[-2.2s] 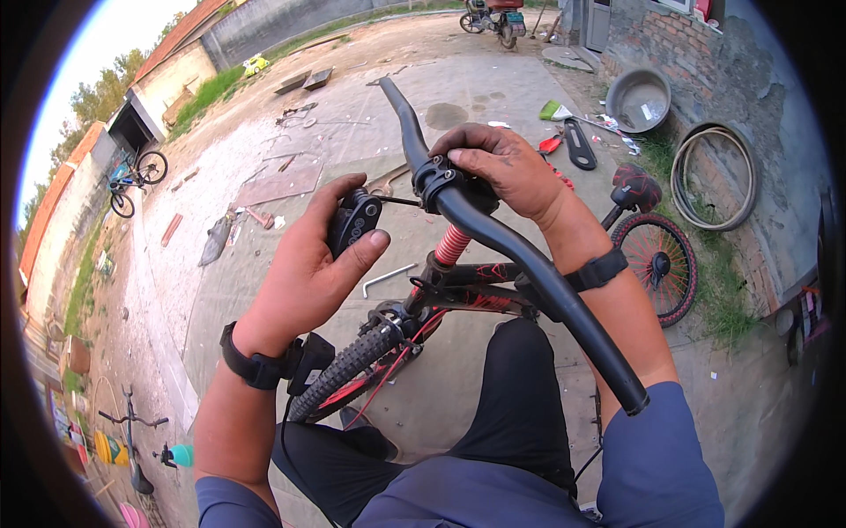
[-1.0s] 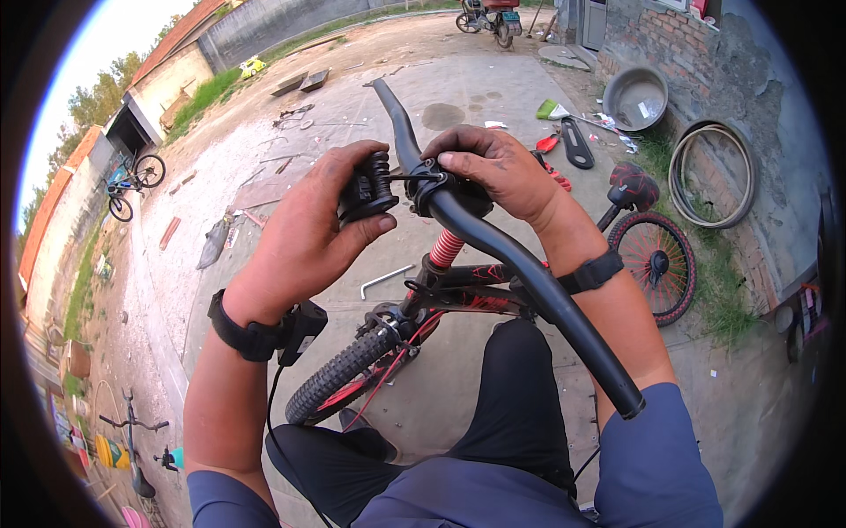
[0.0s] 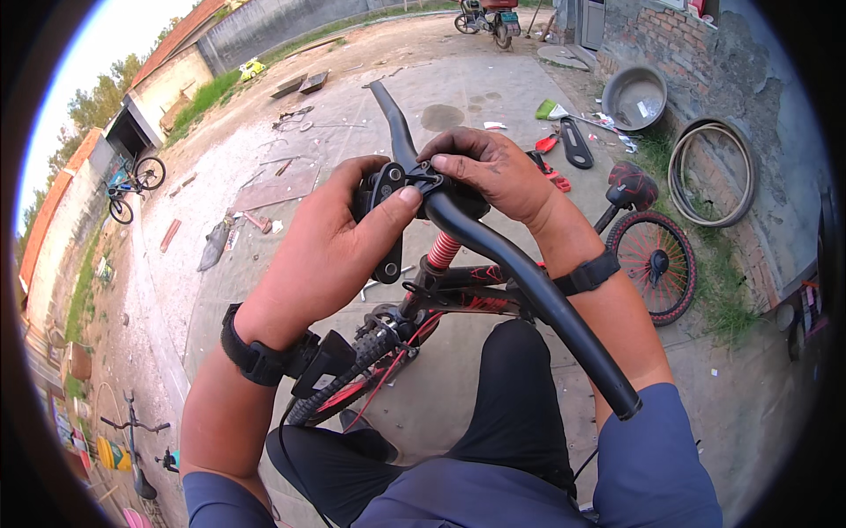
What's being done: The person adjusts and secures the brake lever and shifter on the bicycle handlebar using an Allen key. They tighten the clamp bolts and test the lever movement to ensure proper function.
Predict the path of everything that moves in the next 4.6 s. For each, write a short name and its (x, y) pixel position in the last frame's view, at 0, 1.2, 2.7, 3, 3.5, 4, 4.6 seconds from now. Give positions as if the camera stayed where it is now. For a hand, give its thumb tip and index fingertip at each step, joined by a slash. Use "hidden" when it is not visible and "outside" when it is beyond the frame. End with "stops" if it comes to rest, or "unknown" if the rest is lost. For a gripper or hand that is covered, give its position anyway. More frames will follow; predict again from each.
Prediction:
black folding Allen key multi-tool: (386, 218) (353, 189) (348, 203) (353, 197) (362, 236) (340, 207) (353, 203)
left hand: (411, 196)/(386, 176) (346, 212)/(369, 153) (350, 226)/(361, 170) (346, 189)/(374, 154) (385, 200)/(357, 193) (354, 229)/(344, 170) (348, 213)/(371, 159)

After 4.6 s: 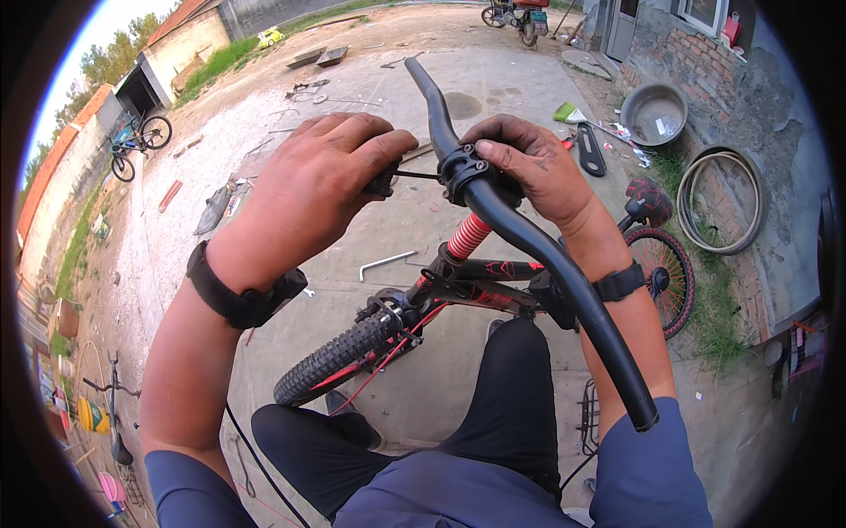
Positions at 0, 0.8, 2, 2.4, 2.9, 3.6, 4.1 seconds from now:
black folding Allen key multi-tool: (382, 180) (368, 207) (387, 218) (361, 222) (328, 322) (338, 383) (339, 390)
left hand: (373, 190)/(409, 135) (406, 168)/(377, 165) (417, 177)/(394, 161) (379, 172)/(369, 187) (323, 277)/(340, 280) (324, 347)/(345, 352) (328, 358)/(343, 360)
right hand: (478, 144)/(461, 144) (476, 144)/(459, 143) (478, 144)/(461, 144) (478, 144)/(460, 144) (509, 184)/(498, 154) (453, 210)/(460, 210) (457, 274)/(453, 222)

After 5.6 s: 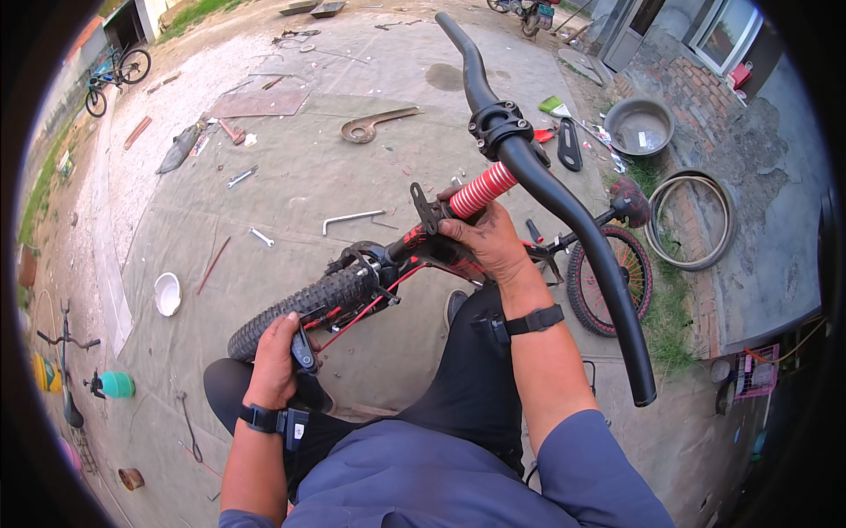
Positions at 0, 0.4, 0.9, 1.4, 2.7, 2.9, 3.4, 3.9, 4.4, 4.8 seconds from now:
black folding Allen key multi-tool: (301, 346) (304, 344) (306, 344) (310, 329) (305, 321) (306, 323) (303, 322) (304, 316) (331, 213) (437, 55)
black and red bicycle: (434, 243) (435, 241) (439, 236) (440, 235) (440, 234) (441, 232) (431, 228) (448, 231) (487, 236) (465, 215)
left hand: (291, 313)/(303, 321) (292, 312)/(304, 321) (292, 310)/(305, 320) (295, 294)/(307, 304) (291, 288)/(299, 297) (292, 289)/(301, 298) (290, 287)/(300, 295) (294, 283)/(300, 295) (354, 202)/(345, 171) (422, 58)/(470, 34)
right hand: (436, 228)/(443, 196) (439, 221)/(444, 192) (481, 159)/(483, 152) (475, 152)/(480, 162) (472, 160)/(474, 164) (475, 159)/(473, 158) (599, 221)/(546, 220) (583, 269)/(543, 233) (593, 280)/(552, 261) (600, 299)/(541, 249)

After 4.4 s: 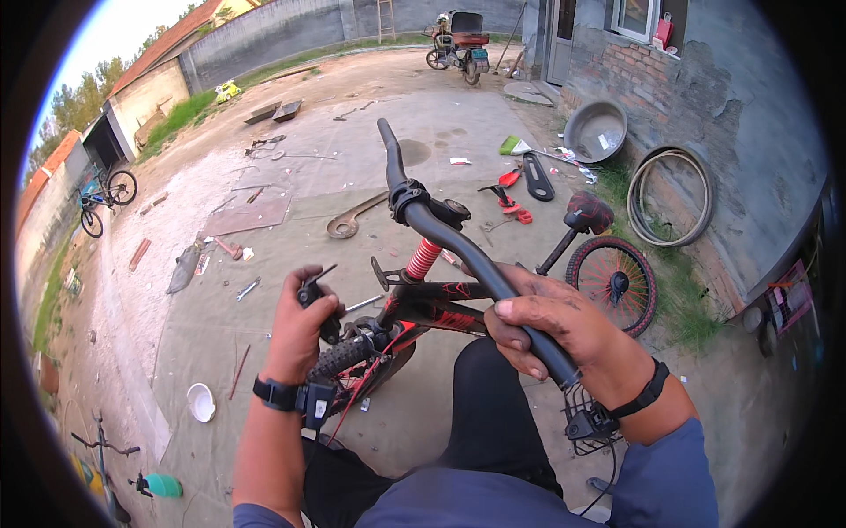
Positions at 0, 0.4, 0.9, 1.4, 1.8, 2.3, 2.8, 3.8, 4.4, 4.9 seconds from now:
black folding Allen key multi-tool: (320, 308) (366, 159) (388, 159) (408, 160) (342, 178) (372, 187) (385, 165) (355, 222) (343, 212) (364, 192)
black and red bicycle: (412, 298) (409, 285) (407, 279) (403, 279) (402, 272) (404, 274) stops
left hand: (334, 295)/(323, 272) (355, 164)/(385, 132) (394, 170)/(399, 155) (399, 168)/(401, 152) (351, 186)/(352, 156) (371, 187)/(386, 169) (377, 177)/(387, 171) (402, 173)/(384, 191) (377, 189)/(368, 183) (364, 211)/(381, 179)
right hand: (502, 305)/(477, 300) (511, 318)/(470, 294) (510, 326)/(485, 299) (509, 326)/(490, 302) (507, 327)/(483, 301) (506, 321)/(478, 295) (508, 320)/(476, 296) (506, 316)/(474, 296) stops

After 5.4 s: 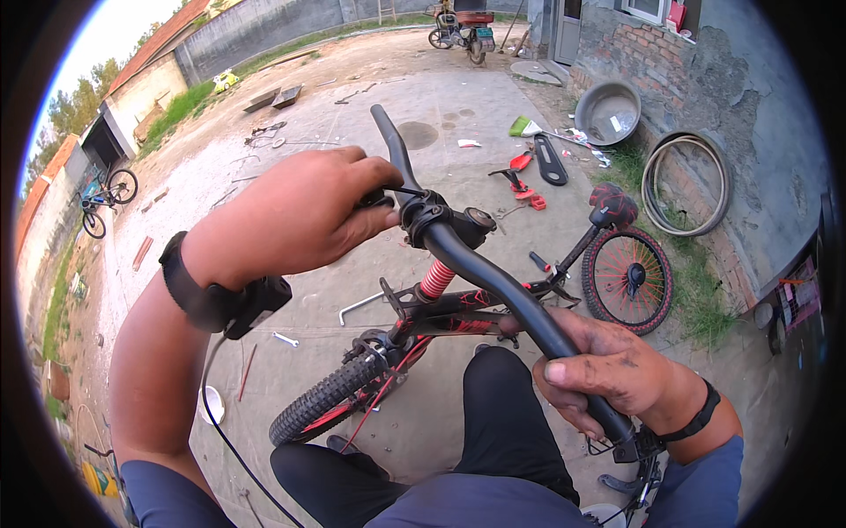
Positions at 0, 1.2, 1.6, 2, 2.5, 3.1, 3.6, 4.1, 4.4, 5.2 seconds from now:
black folding Allen key multi-tool: (374, 199) (361, 205) (367, 207) (377, 162) (373, 234) (360, 191) (375, 168) (358, 246) (335, 228) (351, 203)
left hand: (385, 205)/(382, 185) (362, 226)/(379, 185) (362, 228)/(387, 188) (363, 186)/(392, 168) (395, 178)/(383, 197) (356, 220)/(382, 181) (357, 196)/(388, 176) (385, 206)/(382, 192) (367, 185)/(358, 186) (342, 230)/(368, 207)

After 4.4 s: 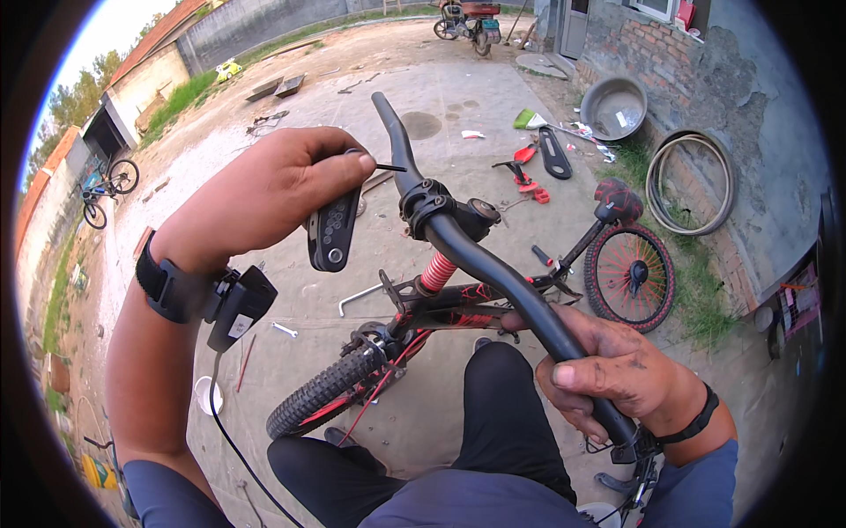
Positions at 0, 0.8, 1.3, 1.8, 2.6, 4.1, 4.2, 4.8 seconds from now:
black folding Allen key multi-tool: (334, 218) (351, 192) (354, 255) (353, 262) (267, 283) (451, 329) (455, 331) (499, 344)
black and red bicycle: (431, 304) (424, 305) (423, 304) (426, 305) (425, 323) (468, 241) (469, 243) (463, 234)
left hand: (369, 174)/(359, 175) (341, 220)/(369, 197) (377, 196)/(365, 226) (374, 220)/(358, 221) (250, 235)/(271, 232) (492, 307)/(465, 327) (497, 310)/(469, 330) (540, 321)/(507, 330)
right hand: (557, 369)/(507, 325) (557, 366)/(510, 322) (561, 364)/(511, 323) (548, 370)/(514, 324) (542, 337)/(509, 306) (482, 357)/(481, 332) (486, 361)/(484, 335) (562, 344)/(523, 329)

